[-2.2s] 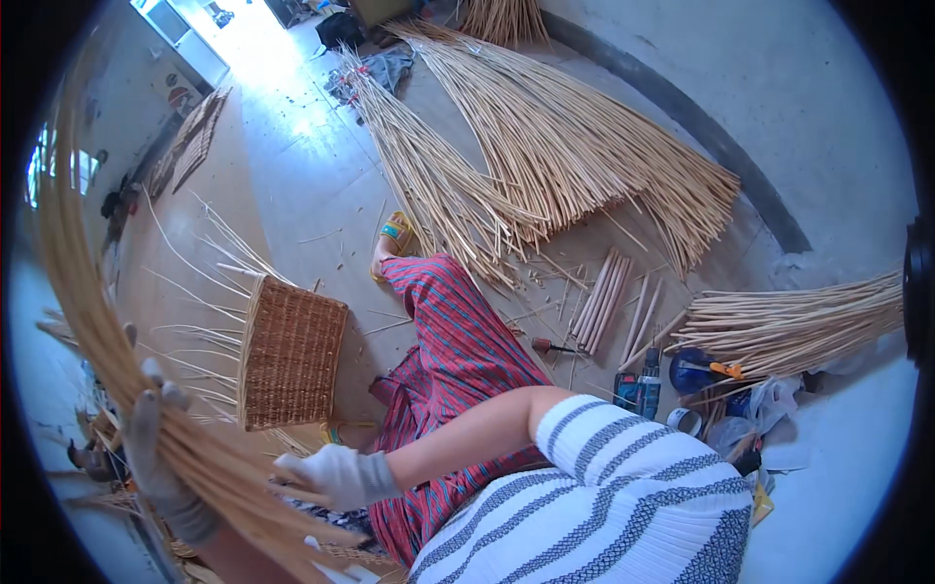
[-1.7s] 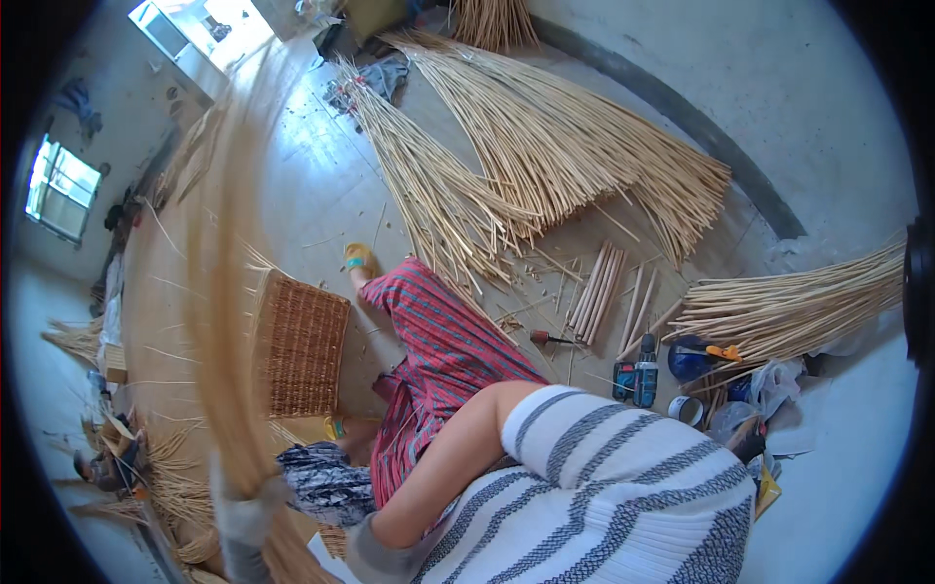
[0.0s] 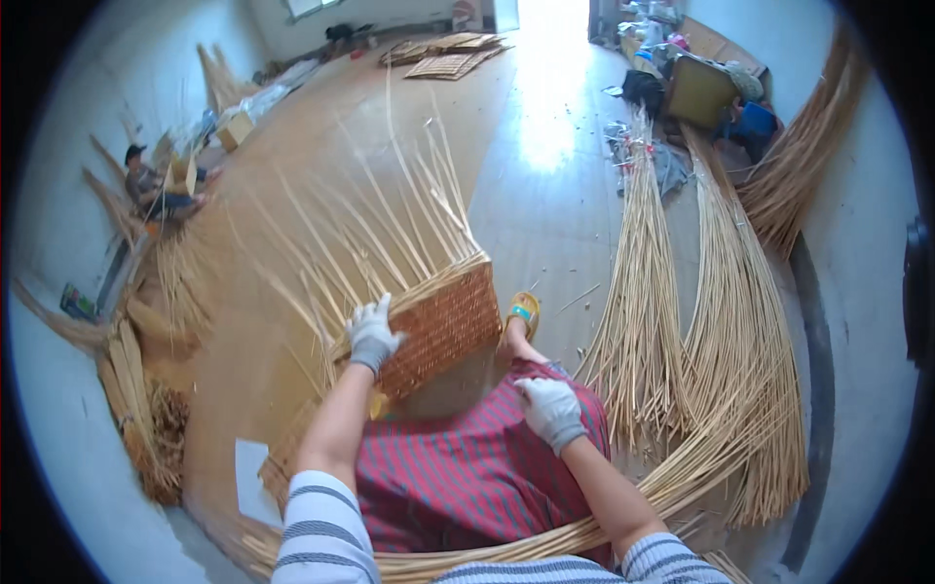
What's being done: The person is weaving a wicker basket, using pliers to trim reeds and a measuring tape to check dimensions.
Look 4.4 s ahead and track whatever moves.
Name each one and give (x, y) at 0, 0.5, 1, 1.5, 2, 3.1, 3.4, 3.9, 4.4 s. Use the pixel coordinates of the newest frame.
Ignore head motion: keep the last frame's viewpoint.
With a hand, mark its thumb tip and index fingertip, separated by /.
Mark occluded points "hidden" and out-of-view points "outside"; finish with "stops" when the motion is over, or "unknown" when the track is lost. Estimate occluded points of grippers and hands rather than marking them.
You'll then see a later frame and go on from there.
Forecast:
unfinished wicker basket with upright stakes: (431, 324) (462, 373) (527, 448) (489, 452) (512, 446) (470, 449) (459, 442) (456, 445) (451, 445)
left hand: (404, 337)/(386, 291) (362, 376)/(356, 336) (412, 460)/(407, 438) (392, 485)/(395, 458) (426, 489)/(427, 464) (318, 436)/(339, 436) (299, 444)/(346, 455) (303, 444)/(354, 446) (317, 417)/(342, 429)
right hand: (523, 397)/(520, 390) (573, 454)/(560, 441) (583, 552)/(583, 547) (519, 555)/(520, 547) (559, 549)/(557, 543) (594, 374)/(597, 379) (574, 387)/(585, 387) (586, 390)/(600, 382) (469, 508)/(470, 495)

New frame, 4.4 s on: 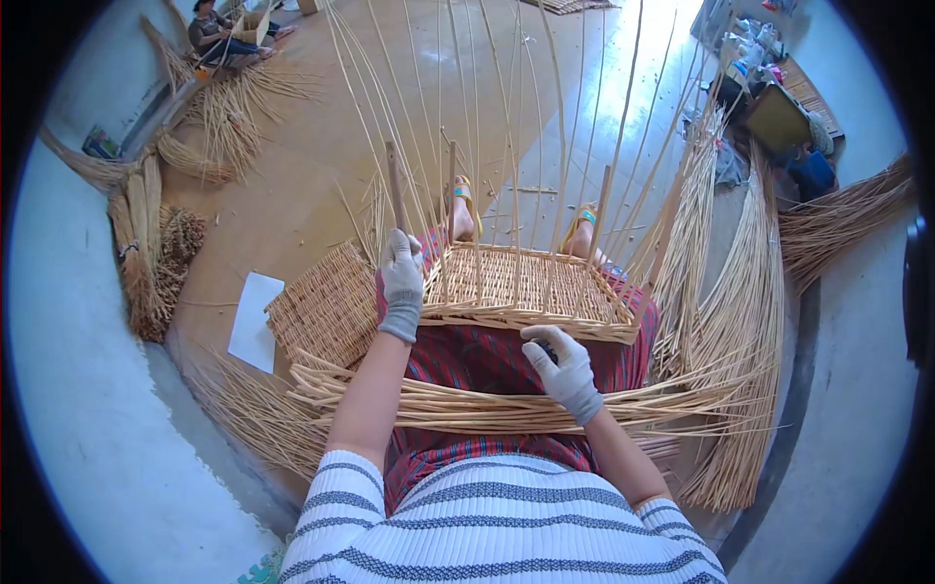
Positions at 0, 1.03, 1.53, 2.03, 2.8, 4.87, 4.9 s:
unfinished wicker basket with upright stakes: (519, 289) (604, 313) (604, 313) (604, 313) (604, 313) (549, 289) (547, 287)
tape measure: hidden (638, 362) (649, 297) (605, 379) (603, 380) (612, 390) (611, 395)
left hand: (395, 228)/(416, 247) (550, 271)/(546, 278) unknown
right hand: (528, 348)/(530, 337) (639, 346)/(630, 355) (652, 268)/(638, 286) (611, 347)/(595, 363) (611, 345)/(594, 360) (611, 361)/(599, 365) (607, 369)/(597, 373)

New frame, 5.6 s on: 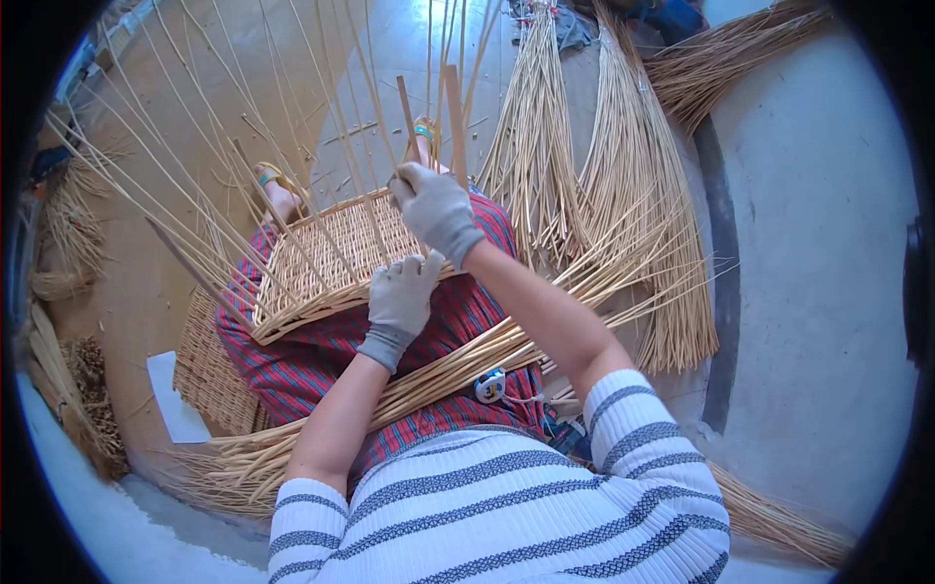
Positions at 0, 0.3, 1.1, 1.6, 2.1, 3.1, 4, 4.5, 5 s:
bundle of long reeds: (460, 368) (460, 368) (422, 390) (452, 372) stops
unfinished wicker basket with upright stakes: (351, 255) (365, 255) (365, 255) (365, 255) (363, 249) (367, 252) stops
single reed: hidden hidden hidden (412, 290) (560, 241) (528, 176) (530, 192) (518, 250) (336, 285)
left hand: (434, 282)/(434, 254) (383, 279)/(373, 254) (385, 423)/(374, 388) (283, 321)/(278, 312) (384, 277)/(379, 224) (433, 236)/(429, 244) (459, 266)/(468, 228) (461, 272)/(459, 214) (351, 251)/(372, 251)
right hand: (399, 183)/(402, 181) (445, 352)/(436, 335) (463, 376)/(450, 354) (523, 257)/(529, 243) (575, 229)/(574, 224) (535, 144)/(521, 121) (469, 150)/(443, 178) (543, 228)/(515, 217) (443, 224)/(443, 216)

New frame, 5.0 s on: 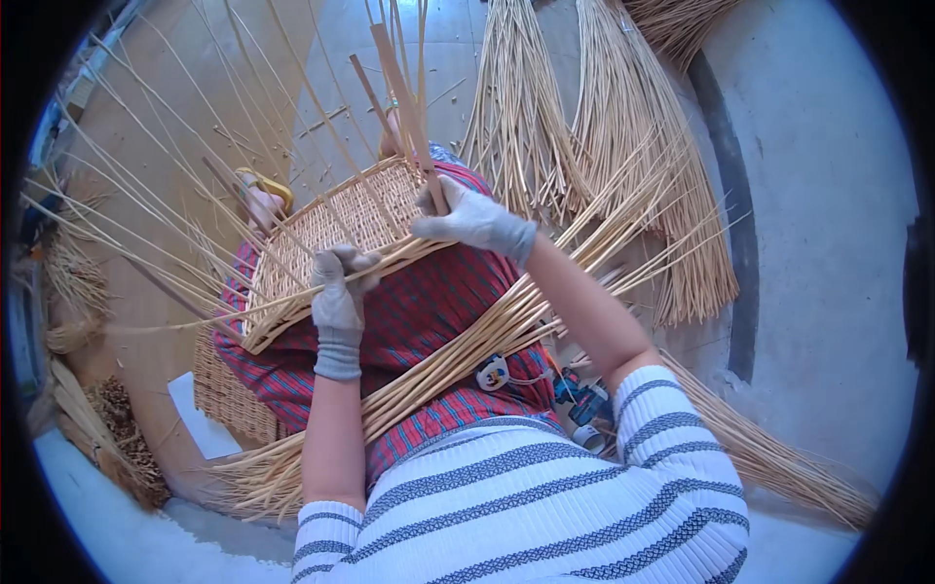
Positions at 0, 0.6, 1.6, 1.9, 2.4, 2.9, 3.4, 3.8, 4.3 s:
bundle of long reeds: (467, 347) (467, 347) (467, 347) (467, 347) (467, 347) (467, 347) (448, 368) (459, 353) (459, 353)
unfinished wicker basket with upright stakes: (339, 245) (330, 243) (310, 253) (310, 253) (326, 246) (335, 243) stops
single reed: (314, 289) (433, 88) hidden hidden hidden hidden hidden hidden hidden
single reed: hidden hidden (376, 285) (438, 266) (497, 185) (428, 163) (476, 133) stops
single reed: hidden hidden hidden hidden hidden hidden hidden (378, 250) (552, 242)
left hand: (324, 251)/(348, 246) (387, 70)/(432, 70) (317, 353)/(312, 339) (377, 331)/(378, 325) (394, 246)/(379, 228) (386, 238)/(388, 242) (365, 267)/(350, 248) (308, 325)/(300, 319) (304, 313)/(296, 279)
right hand: (415, 205)/(417, 195) (426, 194)/(439, 186) (451, 249)/(457, 239) (399, 315)/(385, 302) (494, 198)/(493, 197) (432, 171)/(449, 113) (431, 370)/(436, 356) (414, 275)/(410, 249) (505, 245)/(517, 237)

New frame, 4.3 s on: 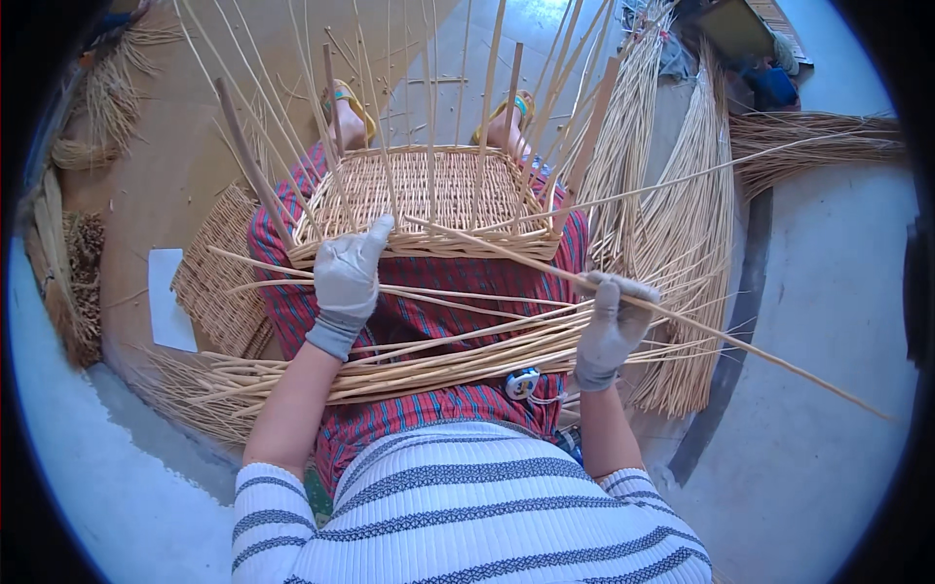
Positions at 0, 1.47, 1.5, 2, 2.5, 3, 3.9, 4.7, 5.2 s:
bundle of long reeds: (475, 362) (475, 362) (475, 362) (475, 362) (475, 362) (475, 362) (480, 341) (455, 342) (455, 342)
tape measure: (522, 384) (522, 384) (522, 384) (522, 384) (522, 384) (522, 384) (540, 373) (586, 95) (557, 37)
single reed: (650, 187) (650, 187) (650, 187) (654, 196) (586, 137) (688, 149) stops
single reed: (628, 299) (678, 241) (681, 239) (635, 258) (676, 221) (694, 248) stops
left hand: (369, 252)/(387, 217) (466, 219)/(443, 229) (466, 220)/(442, 230) (523, 208)/(511, 210) (520, 210)/(510, 224) (482, 237)/(500, 195) (495, 352)/(491, 311) (207, 127)/(218, 120) (231, 90)/(241, 75)
right hand: (605, 287)/(616, 285) (584, 233)/(566, 231) (582, 232)/(568, 228) (611, 207)/(610, 191) (551, 134)/(555, 102) (511, 248)/(510, 208) (524, 376)/(539, 356) (561, 81)/(565, 88) (536, 31)/(549, 35)

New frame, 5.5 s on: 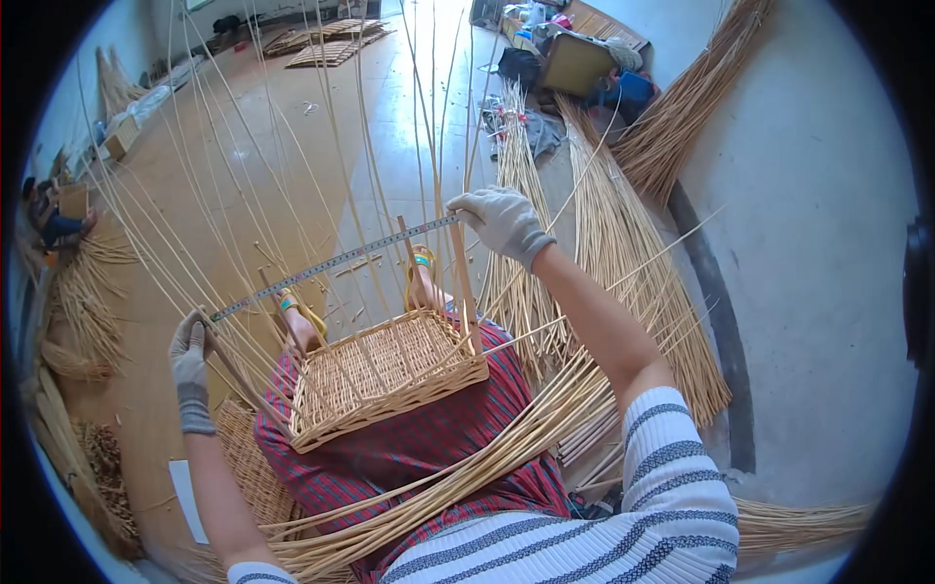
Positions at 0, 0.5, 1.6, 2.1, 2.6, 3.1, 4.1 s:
tape measure: (470, 215) (462, 222) (458, 228) (459, 229) (459, 233) (537, 295) (506, 362)
left hand: (196, 322)/(198, 308) (190, 331)/(193, 320) (216, 323)/(214, 312) (219, 319)/(218, 308) (216, 328)/(218, 311) (253, 410)/(252, 397) (284, 443)/(282, 440)
right hand: (465, 212)/(462, 206) (466, 227)/(429, 215) (499, 201)/(475, 193) (503, 188)/(485, 181) (498, 199)/(473, 181) (528, 272)/(518, 262) (500, 362)/(497, 357)

